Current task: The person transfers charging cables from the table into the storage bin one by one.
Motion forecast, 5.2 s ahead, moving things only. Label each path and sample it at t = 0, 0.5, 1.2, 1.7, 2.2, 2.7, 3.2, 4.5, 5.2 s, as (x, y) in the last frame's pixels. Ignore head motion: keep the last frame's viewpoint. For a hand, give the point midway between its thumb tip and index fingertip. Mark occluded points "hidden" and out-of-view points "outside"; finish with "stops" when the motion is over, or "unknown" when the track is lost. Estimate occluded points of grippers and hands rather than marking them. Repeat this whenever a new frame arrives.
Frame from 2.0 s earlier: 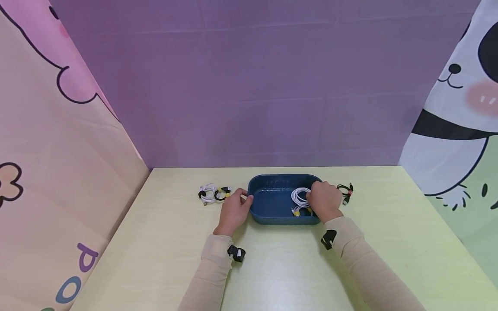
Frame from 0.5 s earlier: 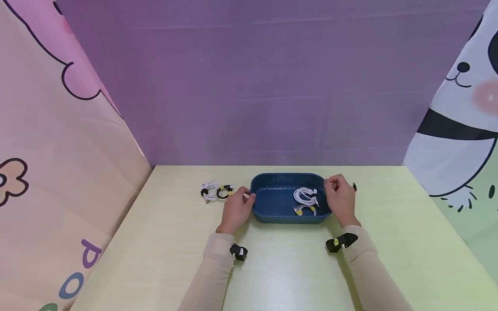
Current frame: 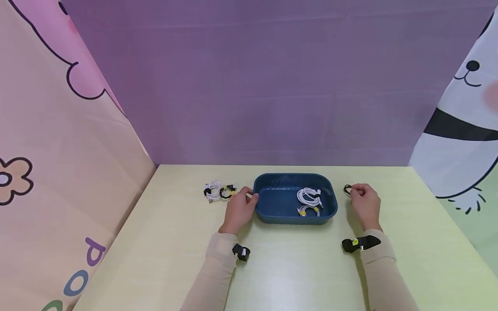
black cable with red tie: (350, 190) (352, 191) (352, 195) (352, 197) (351, 200) (351, 200) (350, 201) (352, 199) (349, 190)
right hand: (343, 187) (346, 191) (346, 194) (345, 196) (348, 198) (348, 203) (346, 203) (349, 203) (344, 193)

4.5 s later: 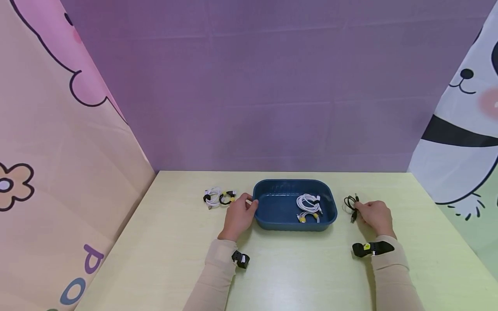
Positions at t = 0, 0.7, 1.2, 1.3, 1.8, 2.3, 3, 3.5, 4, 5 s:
black cable with red tie: (352, 206) (348, 196) (349, 192) (348, 191) (347, 190) (344, 189) (342, 188) (339, 188) (333, 188) (328, 188)
right hand: (349, 209) (344, 199) (343, 192) (343, 192) (342, 190) (339, 189) (338, 188) (334, 188) (327, 188) (322, 189)

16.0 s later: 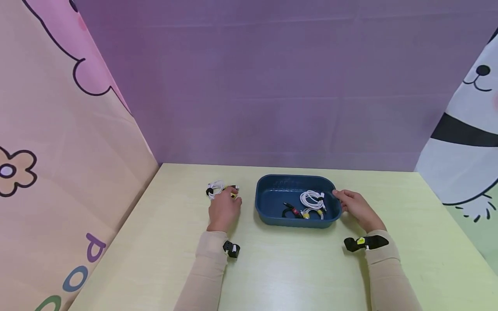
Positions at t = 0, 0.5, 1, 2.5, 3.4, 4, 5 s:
black cable with yellow tags: (231, 190) (231, 190) (234, 197) (236, 193) (240, 188) (242, 187) (246, 183)
left hand: (233, 194) (228, 196) (228, 203) (228, 199) (231, 194) (233, 192) (237, 188)

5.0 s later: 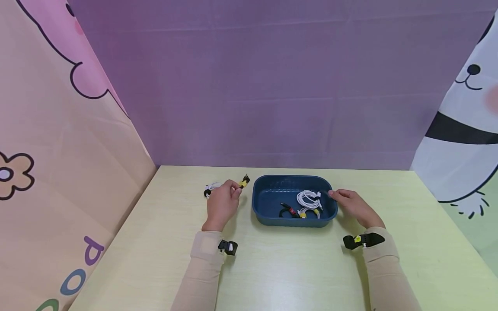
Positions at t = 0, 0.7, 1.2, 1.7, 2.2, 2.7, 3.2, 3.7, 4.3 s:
black cable with yellow tags: (243, 183) (245, 181) (248, 180) (251, 181) (255, 181) (258, 183) (264, 186) (268, 189) hidden
left hand: (233, 189) (236, 186) (238, 186) (241, 186) (245, 188) (249, 189) (253, 191) (257, 194) unknown

